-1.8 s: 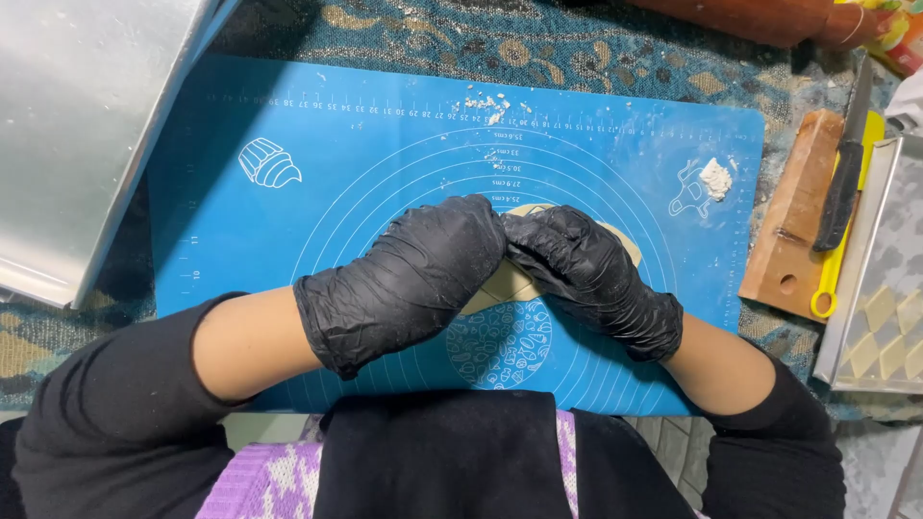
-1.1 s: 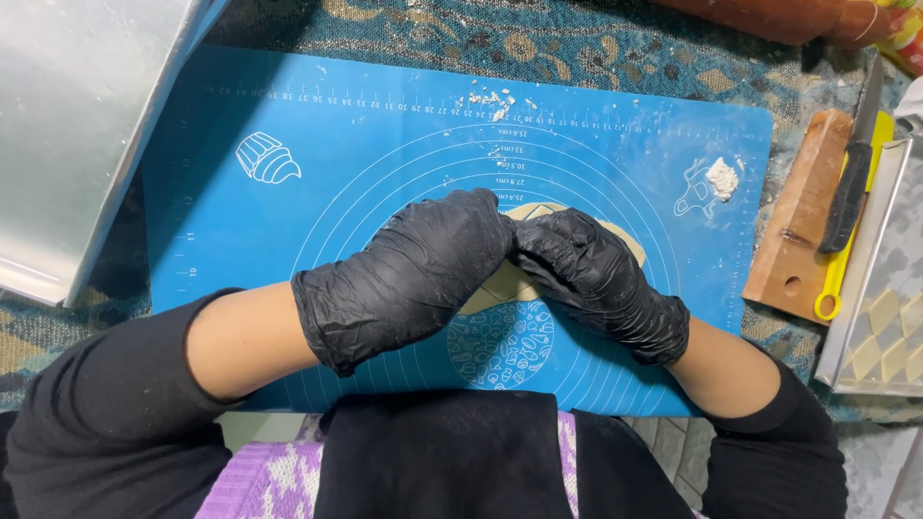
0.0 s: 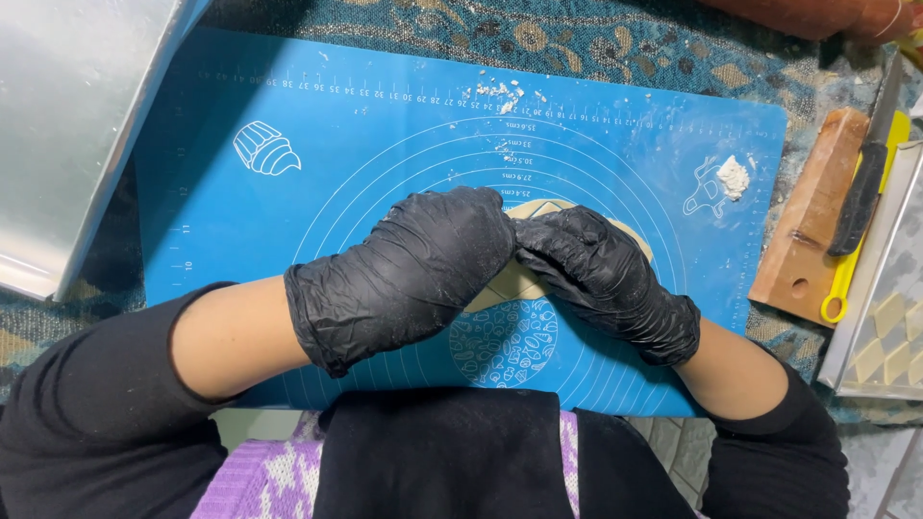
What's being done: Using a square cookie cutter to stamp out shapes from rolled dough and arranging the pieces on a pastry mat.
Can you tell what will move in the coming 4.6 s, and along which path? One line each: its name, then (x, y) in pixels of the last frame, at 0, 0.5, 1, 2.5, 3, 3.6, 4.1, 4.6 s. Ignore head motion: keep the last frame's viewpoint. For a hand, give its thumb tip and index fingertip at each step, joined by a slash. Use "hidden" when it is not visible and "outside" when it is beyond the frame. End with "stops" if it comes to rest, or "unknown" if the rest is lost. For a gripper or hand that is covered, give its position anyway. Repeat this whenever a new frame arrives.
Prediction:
left hand: (508, 238)/(485, 225) (513, 234)/(488, 225) (513, 234)/(486, 231) (471, 233)/(466, 254) (430, 256)/(412, 260) (437, 249)/(435, 254) (471, 229)/(465, 234) (412, 271)/(389, 253)
right hand: (525, 275)/(518, 232) (521, 267)/(514, 229) (527, 262)/(515, 220) (531, 256)/(514, 237) (532, 263)/(517, 244) (537, 259)/(514, 237) (532, 265)/(511, 242) (531, 262)/(513, 238)

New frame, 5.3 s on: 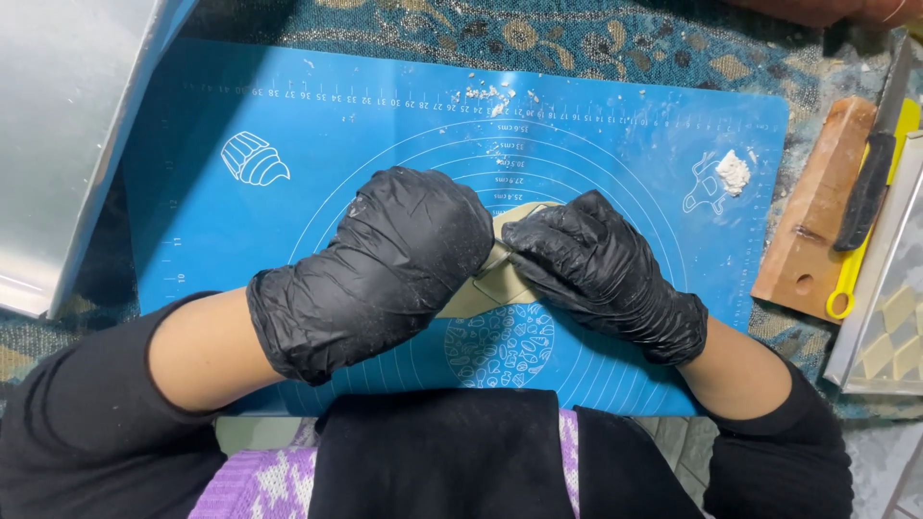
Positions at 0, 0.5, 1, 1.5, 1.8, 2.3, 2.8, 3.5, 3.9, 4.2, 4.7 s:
rolled dough sheet: (502, 274) (502, 274) (502, 274) (502, 274) (502, 274) (502, 274) (502, 274) (502, 274) (502, 274) (551, 254) (554, 251)
left hand: (376, 205)/(367, 192) (451, 231)/(443, 238) (460, 247)/(450, 264) (466, 240)/(455, 259) (473, 237)/(461, 258) (514, 231)/(525, 205) (573, 294)/(548, 169) (563, 317)/(576, 203) (558, 318)/(573, 202) (563, 317)/(564, 193) (562, 315)/(560, 192)
right hand: (515, 278)/(506, 239) (523, 267)/(501, 244) (508, 303)/(493, 282) (490, 300)/(475, 279) (481, 299)/(470, 273) (605, 231)/(606, 213) (875, 129)/(881, 108) (740, 177)/(733, 167) (650, 277)/(646, 240) (647, 266)/(645, 254) (657, 267)/(656, 246)

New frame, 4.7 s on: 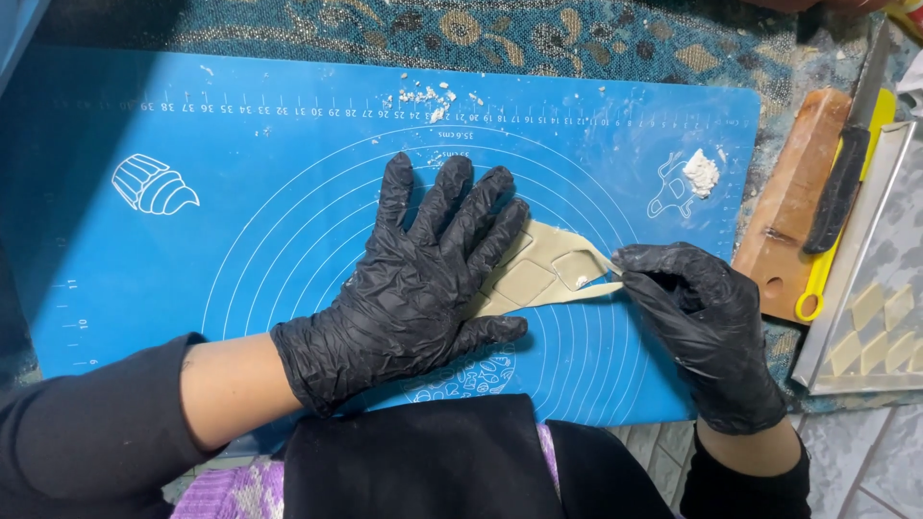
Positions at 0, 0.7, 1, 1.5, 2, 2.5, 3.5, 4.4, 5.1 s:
rolled dough sheet: (516, 271) (511, 280) (503, 285) (494, 284) (490, 285) (459, 319) (535, 354) (463, 400) (551, 362)
left hand: (527, 338)/(522, 205) (516, 327)/(526, 205) (476, 310)/(458, 267) (398, 290)/(397, 306) (391, 313)/(403, 305) (432, 240)/(461, 188) (490, 283)/(444, 314) (455, 358)/(540, 269) (452, 279)/(505, 168)
right hand: (628, 279)/(627, 257) (652, 286)/(648, 277) (652, 283)/(652, 278) (655, 283)/(656, 275) (656, 283)/(655, 274) (666, 306)/(668, 285) (839, 323)/(863, 313) (605, 250)/(596, 224) (543, 309)/(552, 223)

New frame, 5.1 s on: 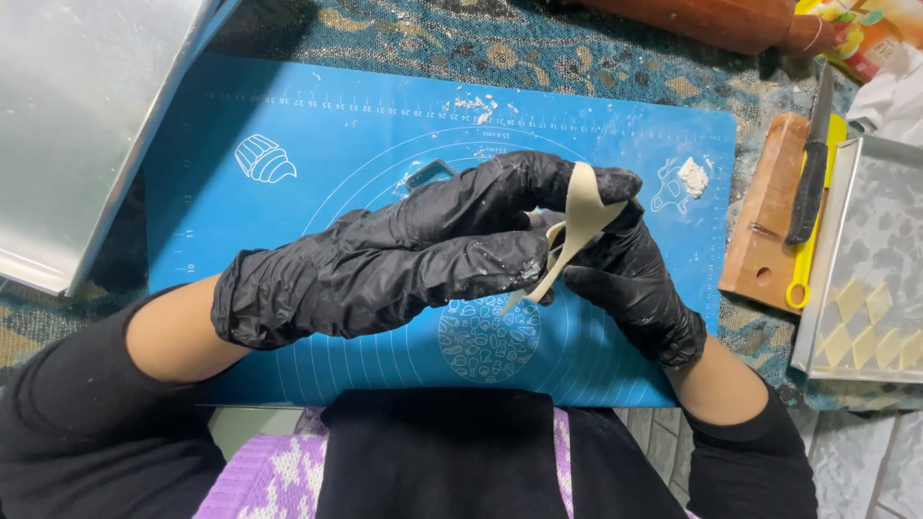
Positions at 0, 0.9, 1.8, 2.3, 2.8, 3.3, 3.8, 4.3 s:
rolled dough sheet: (577, 223) (520, 139) hidden hidden hidden hidden hidden hidden
diamond dough piece: (595, 256) (595, 256) (595, 256) (595, 256) (595, 256) (595, 240) (595, 238) (643, 249)
right hand: (557, 275)/(564, 197) (604, 239)/(606, 202) (651, 216)/(669, 176) (750, 157)/(773, 198) (633, 216)/(651, 154) (588, 263)/(596, 223) (583, 257)/(601, 208) (648, 227)/(634, 217)

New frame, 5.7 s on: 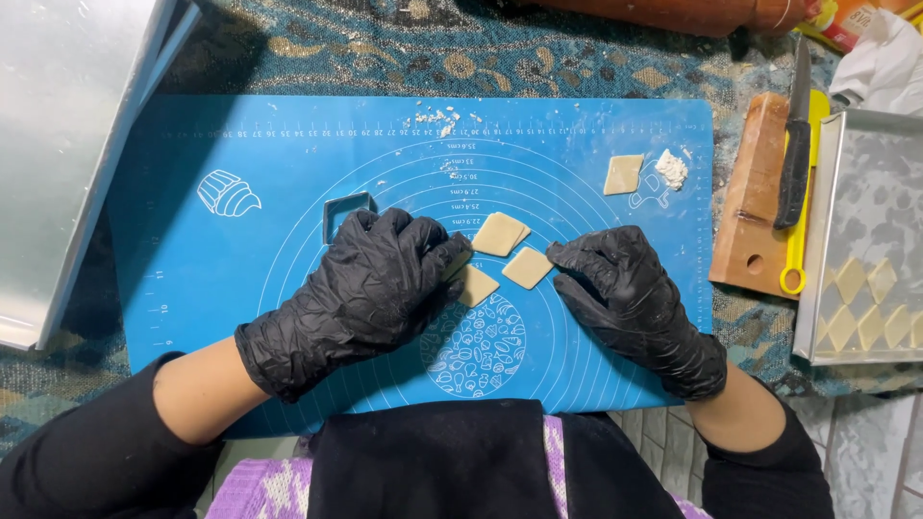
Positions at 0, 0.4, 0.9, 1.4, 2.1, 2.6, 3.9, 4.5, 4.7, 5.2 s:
diamond dough piece: (526, 268) (526, 268) (526, 268) (527, 268) (677, 168) stops
left hand: (474, 277)/(463, 246) (475, 280)/(463, 249) (473, 290)/(459, 254) (481, 283)/(461, 254) (464, 290)/(465, 247) stops
right hand: (555, 275)/(560, 242) (553, 271)/(555, 241) (540, 275)/(547, 239) (532, 262)/(551, 218) (694, 160)/(738, 120) (705, 158)/(740, 116) (707, 162)/(721, 126) (702, 172)/(709, 122) (707, 167)/(709, 121) (655, 184)/(670, 153)

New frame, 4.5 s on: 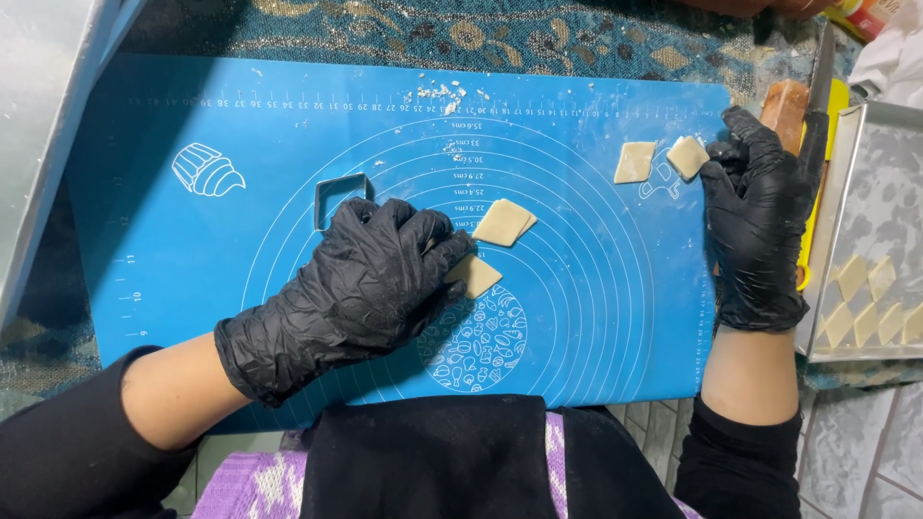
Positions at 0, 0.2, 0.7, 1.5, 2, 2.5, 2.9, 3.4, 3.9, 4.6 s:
diamond dough piece: (688, 157) (687, 157) (684, 156) (745, 135) (766, 146) (754, 139) (760, 137) (732, 145) (716, 166) (704, 155)
right hand: (715, 162)/(727, 110) (721, 158)/(728, 109) (667, 174)/(684, 142) (770, 132)/(762, 119) (792, 141)/(794, 119) (738, 152)/(792, 97) (732, 145)/(777, 95) (716, 155)/(749, 107) (747, 141)/(733, 132) (738, 145)/(751, 129)

